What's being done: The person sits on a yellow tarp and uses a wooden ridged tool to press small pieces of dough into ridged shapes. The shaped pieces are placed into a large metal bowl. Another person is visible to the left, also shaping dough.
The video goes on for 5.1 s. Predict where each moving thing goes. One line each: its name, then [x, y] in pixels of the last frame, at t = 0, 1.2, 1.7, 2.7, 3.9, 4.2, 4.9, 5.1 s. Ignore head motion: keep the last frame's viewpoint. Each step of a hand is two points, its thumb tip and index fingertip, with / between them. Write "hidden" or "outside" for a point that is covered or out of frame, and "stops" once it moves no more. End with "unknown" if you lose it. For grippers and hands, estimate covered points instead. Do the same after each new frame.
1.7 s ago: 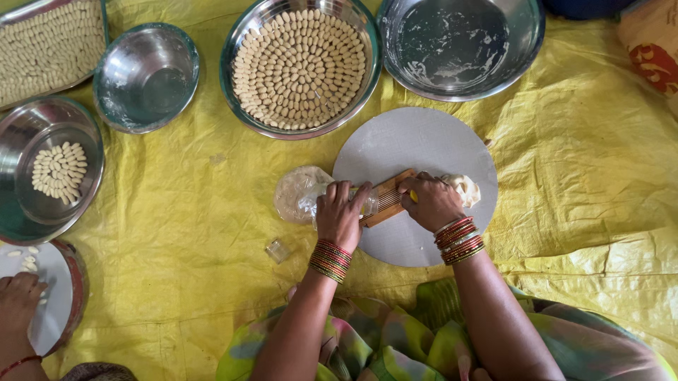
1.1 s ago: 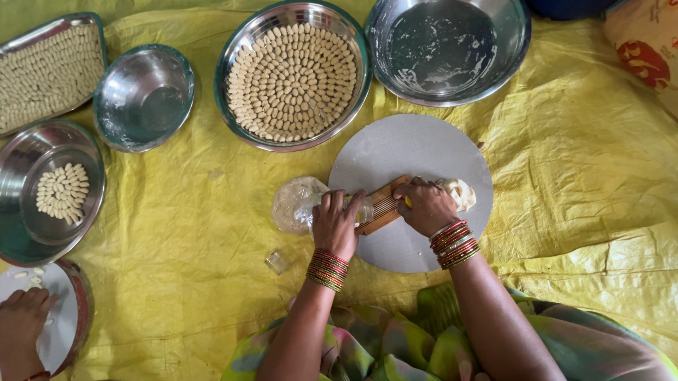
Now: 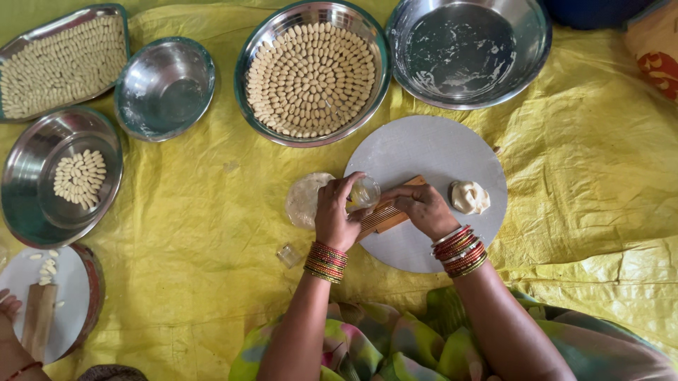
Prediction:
small clear jar: [361, 194] [367, 193] [371, 199] [361, 208] stops
yellow jar lid: hidden [419, 199] [418, 193] [421, 190] [431, 190] [413, 210] hidden hidden
ridged wooden comb: [386, 210] [391, 218] [395, 209] [393, 206] [395, 200] stops
left hand: [367, 210]/[361, 171] [372, 209]/[359, 180] [371, 214]/[363, 188] [373, 224]/[349, 203] stops
right hand: [396, 202]/[382, 197] [394, 222]/[414, 187] [397, 207]/[416, 180] [397, 198]/[416, 189] [406, 185]/[437, 182] [389, 218]/[416, 209] [401, 191]/[435, 190] [403, 189]/[431, 187]

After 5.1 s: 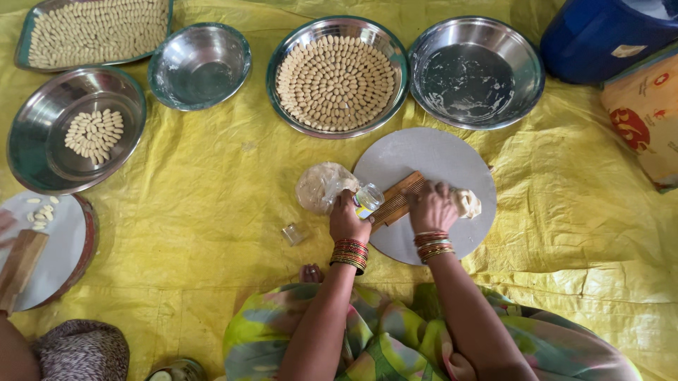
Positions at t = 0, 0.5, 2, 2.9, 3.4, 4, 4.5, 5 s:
small clear jar: [367, 200] [364, 199] [395, 214] [398, 209] [405, 202] [510, 185] outside hidden
yellow jar lid: hidden hidden [397, 205] [404, 199] [414, 195] [529, 181] outside hidden
ridged wooden comb: [396, 200] [394, 200] [407, 177] [407, 177] [406, 188] [405, 199] [401, 205] [404, 212]
left hand: [372, 217]/[353, 197] [370, 216]/[351, 197] [380, 216]/[389, 196] [403, 236]/[408, 209] [407, 203]/[394, 186] [375, 214]/[374, 213] [370, 219]/[371, 215] [374, 228]/[372, 219]
right hand: [402, 190]/[426, 193] [411, 187]/[433, 190] [398, 184]/[387, 181] [401, 194]/[394, 183] [398, 188]/[403, 183] [514, 167]/[526, 162] outside unknown

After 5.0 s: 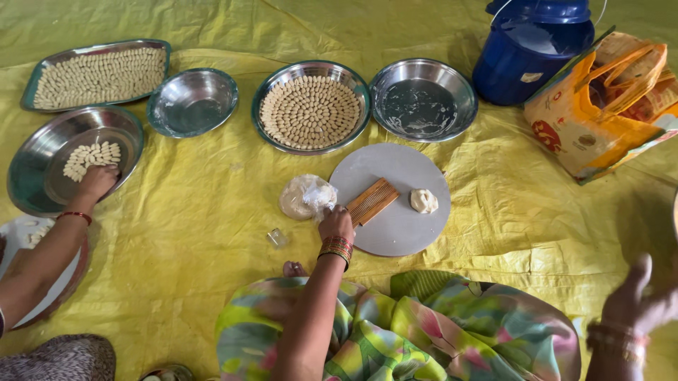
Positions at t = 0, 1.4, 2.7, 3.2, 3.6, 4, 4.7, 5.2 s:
ridged wooden comb: [369, 202] [361, 185] stops
lump of dough: [424, 200] [337, 209] [354, 204] [339, 216] [414, 188] [417, 171] [389, 208] [401, 203]
left hand: [347, 225]/[345, 219] [316, 191]/[348, 190] [347, 208]/[352, 185] [329, 198]/[334, 184] [368, 207]/[373, 184] [354, 208]/[356, 198] [356, 209]/[359, 204] [346, 206]/[346, 206]

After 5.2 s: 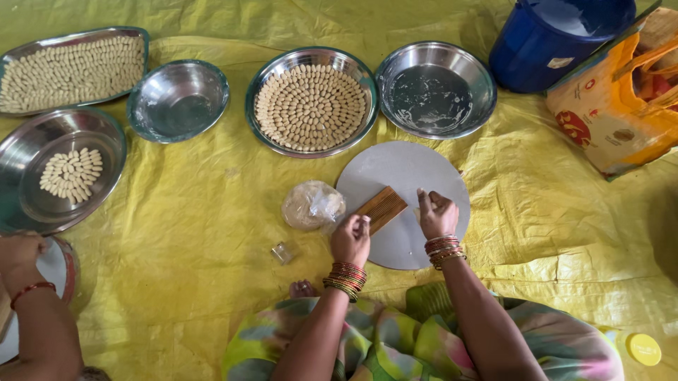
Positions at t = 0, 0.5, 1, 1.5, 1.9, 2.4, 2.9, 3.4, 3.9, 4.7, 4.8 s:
ridged wooden comb: [378, 211] [392, 205] [381, 183] stops
lump of dough: [426, 210] [427, 216] [412, 223] [395, 230] [379, 237] [368, 226] [358, 216] [343, 221] [354, 224] [397, 232] [395, 230]
left hand: [365, 220]/[365, 219] [368, 238]/[359, 215] [334, 219]/[359, 204] [365, 212]/[369, 230] [373, 211]/[348, 184] [384, 220]/[365, 190] [333, 205]/[362, 200] [343, 199]/[351, 220] [325, 204]/[354, 210] [355, 215]/[389, 206] [355, 214]/[387, 207]
right hand: [421, 191]/[424, 210] [428, 199]/[432, 189] [333, 260]/[334, 213] [371, 223]/[367, 191] [380, 219]/[360, 214] [379, 227]/[377, 226] [367, 219]/[360, 206] [385, 210]/[376, 201] [381, 216]/[374, 205] [413, 201]/[404, 223] [412, 196]/[400, 215]

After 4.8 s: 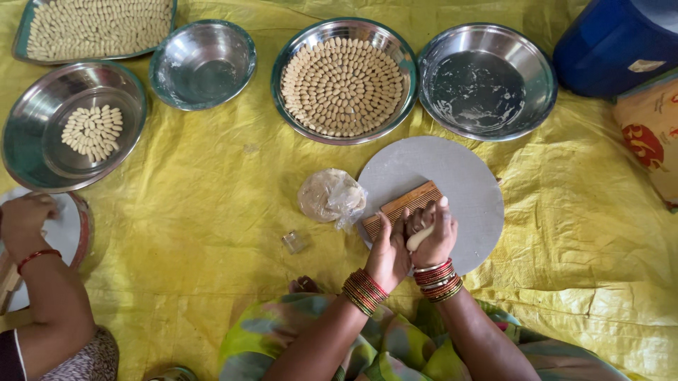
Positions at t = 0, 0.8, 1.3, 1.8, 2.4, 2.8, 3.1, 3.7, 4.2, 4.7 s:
lump of dough: [420, 237] [369, 221] [369, 228] [373, 235] [416, 243] [383, 234] [397, 240] [390, 243] [396, 231] [390, 253]
left hand: [376, 214]/[413, 208] [341, 190]/[382, 199] [353, 193]/[369, 216] [351, 200]/[378, 205] [396, 221]/[427, 219] [377, 200]/[403, 196] [396, 226]/[419, 200] [406, 227]/[418, 206] [406, 221]/[400, 197] [395, 220]/[407, 219]
right hand: [445, 202]/[427, 220] [380, 234]/[371, 222] [409, 225]/[401, 208] [378, 248]/[383, 229] [429, 209]/[420, 223] [400, 241]/[389, 215] [410, 241]/[403, 228] [411, 231]/[404, 219] [420, 214]/[416, 208] [444, 204]/[435, 196]

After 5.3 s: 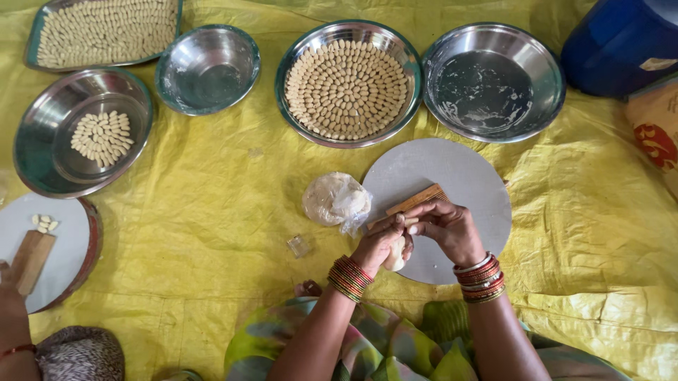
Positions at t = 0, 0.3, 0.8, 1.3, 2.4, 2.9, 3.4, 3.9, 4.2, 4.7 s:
ridged wooden comb: [414, 204] [414, 204] [414, 204] [414, 204] [416, 213] [411, 217] [405, 220] [400, 222] [402, 222] [406, 220]
lump of dough: [395, 254] [393, 255] [387, 247] [385, 247] [381, 258] [381, 253] [375, 253] stops
small dough piece: [410, 221] [407, 224] [413, 223] [450, 199] [455, 195] [452, 196] [441, 202] [418, 212] [418, 212] [423, 209]
left hand: [399, 218]/[422, 213] [404, 223]/[415, 223] [402, 225]/[404, 226] [392, 222]/[390, 220] [400, 234]/[390, 197] [384, 249]/[365, 215] [385, 244]/[369, 216] [380, 225]/[371, 225] stops
right hand: [413, 227]/[410, 214] [410, 232]/[407, 214] [414, 230]/[412, 217] [453, 200]/[450, 192] [465, 192]/[457, 186] [456, 193]/[451, 191] [440, 202]/[439, 198] [418, 213]/[418, 207] [416, 213]/[421, 205] [421, 209]/[428, 202]

